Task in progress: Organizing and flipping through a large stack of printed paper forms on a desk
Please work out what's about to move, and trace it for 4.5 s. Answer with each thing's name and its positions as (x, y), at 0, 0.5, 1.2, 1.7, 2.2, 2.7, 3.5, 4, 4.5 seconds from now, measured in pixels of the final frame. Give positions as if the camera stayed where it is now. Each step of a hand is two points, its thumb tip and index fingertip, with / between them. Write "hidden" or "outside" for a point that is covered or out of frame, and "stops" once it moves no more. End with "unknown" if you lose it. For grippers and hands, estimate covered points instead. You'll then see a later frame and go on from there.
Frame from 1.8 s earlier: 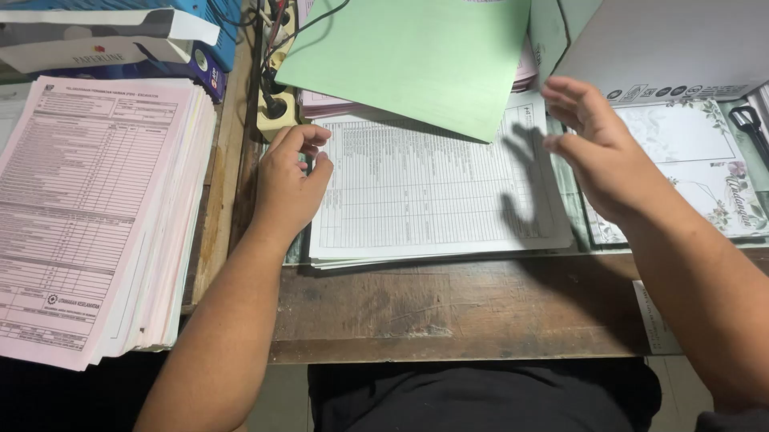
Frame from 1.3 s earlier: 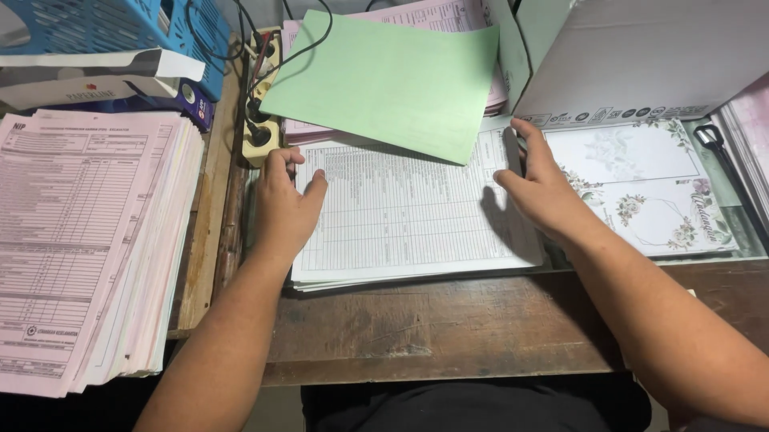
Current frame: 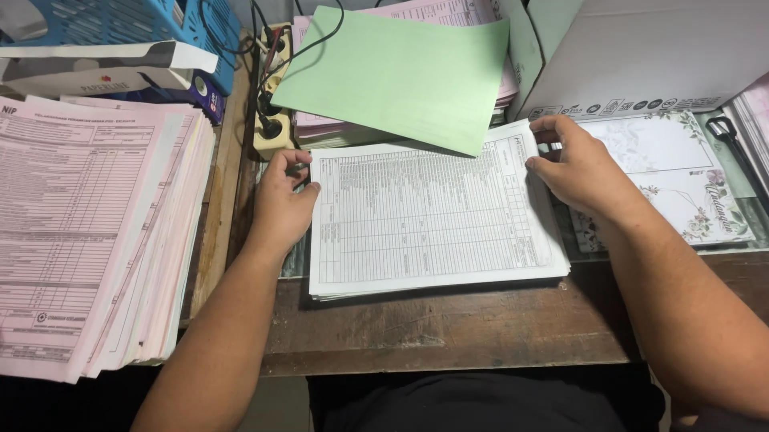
left hand: (315, 185)/(308, 159) (348, 191)/(344, 175) (447, 282)/(454, 256) (427, 288)/(439, 273) (424, 275)/(432, 255) (436, 289)/(445, 274) (425, 280)/(426, 272) (423, 274)/(420, 277) (426, 261)/(419, 273)
right hand: (533, 161)/(536, 124) (519, 173)/(516, 135) (492, 278)/(477, 254) (509, 283)/(481, 255) (491, 285)/(479, 257) (509, 247)/(501, 236) (509, 296)/(491, 264) (510, 257)/(496, 246) (510, 255)/(503, 244)

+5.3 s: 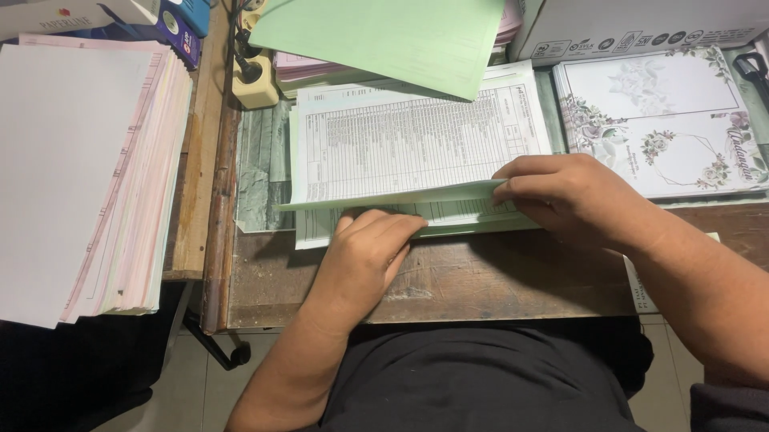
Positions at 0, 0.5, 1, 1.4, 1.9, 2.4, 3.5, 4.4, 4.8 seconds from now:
left hand: (407, 241)/(423, 225) (406, 231)/(407, 223) (414, 224)/(415, 221) (413, 221)/(415, 215) (415, 235)/(425, 221) (405, 240)/(429, 217) (413, 222)/(419, 218) (420, 243)/(431, 231) (417, 232)/(422, 226)
right hand: (511, 202)/(496, 200) (494, 222)/(482, 211) (498, 219)/(485, 206) (497, 222)/(484, 205) (510, 198)/(500, 191) (508, 200)/(488, 194) (495, 222)/(496, 206) (513, 192)/(494, 193) (498, 219)/(491, 210)

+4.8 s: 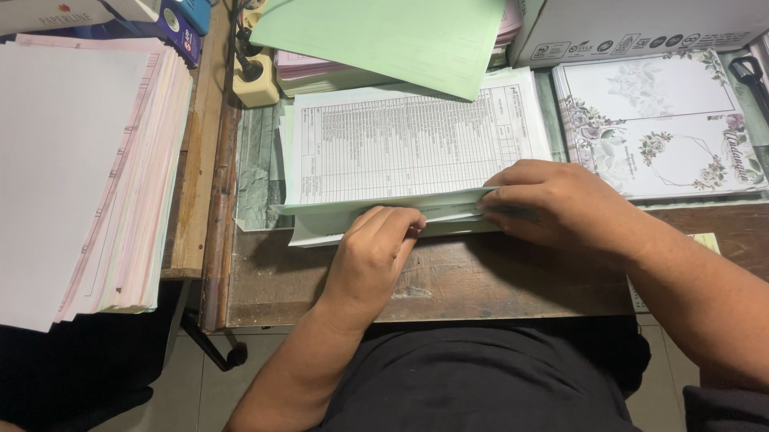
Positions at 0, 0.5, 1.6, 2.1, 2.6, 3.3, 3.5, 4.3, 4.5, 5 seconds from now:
left hand: (418, 231)/(422, 225) (423, 223)/(420, 226) (423, 223)/(425, 223) (424, 219)/(423, 220) (414, 224)/(418, 228) (415, 224)/(416, 205) (413, 220)/(415, 206) (424, 223)/(424, 219) (425, 220)/(423, 218) (434, 223)/(428, 234)
right hand: (498, 219)/(491, 210) (494, 209)/(491, 203) (491, 210)/(493, 202) (492, 216)/(488, 204) (499, 207)/(489, 195) (507, 197)/(487, 190) (495, 217)/(484, 200) (493, 223)/(483, 204) (491, 214)/(485, 201) (512, 198)/(501, 186)

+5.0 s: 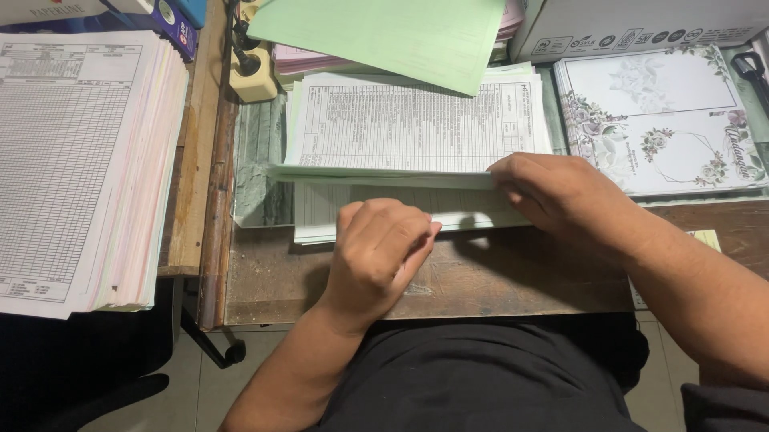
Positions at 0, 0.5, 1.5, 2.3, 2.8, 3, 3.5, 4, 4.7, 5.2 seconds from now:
left hand: (434, 221)/(427, 232) (413, 239)/(432, 217) (426, 228)/(433, 218) (417, 225)/(428, 215) (432, 235)/(436, 222) (426, 240)/(436, 229) (417, 231)/(430, 217) (425, 229)/(436, 219) (424, 223)/(432, 214) (440, 233)/(443, 230)
right hand: (511, 195)/(501, 183) (510, 191)/(493, 188) (495, 206)/(494, 201) (497, 222)/(491, 205) (518, 183)/(498, 176) (511, 191)/(503, 199) (508, 208)/(492, 203) (492, 210)/(490, 203) (494, 209)/(488, 201) (508, 190)/(497, 188)

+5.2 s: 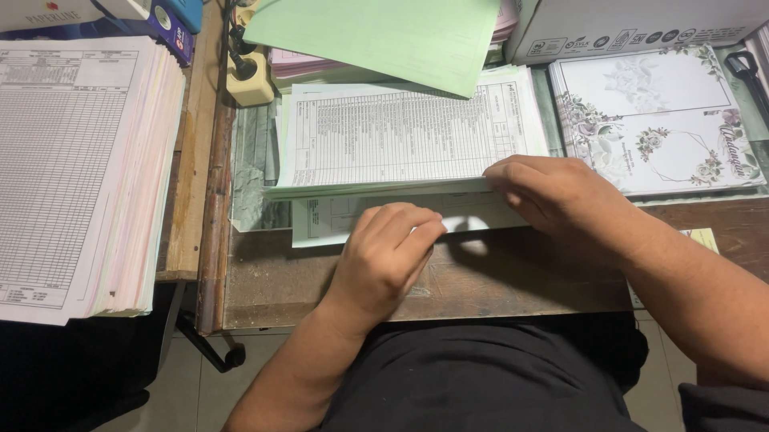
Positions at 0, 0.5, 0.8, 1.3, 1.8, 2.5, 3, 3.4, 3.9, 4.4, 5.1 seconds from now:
left hand: (439, 233)/(442, 230) (426, 245)/(437, 229) (417, 228)/(429, 215) (417, 234)/(424, 223) (421, 228)/(422, 222) (436, 230)/(433, 233) (421, 239)/(438, 224) (424, 232)/(430, 214) (426, 228)/(433, 215) (424, 226)/(422, 232) (426, 223)/(427, 218)
right hand: (507, 189)/(495, 188) (508, 189)/(491, 192) (506, 201)/(488, 200) (492, 212)/(486, 206) (491, 207)/(489, 199) (510, 190)/(499, 186) (508, 193)/(504, 201) (507, 203)/(490, 202) (490, 211)/(483, 204) (494, 202)/(485, 195) (492, 211)/(483, 200)

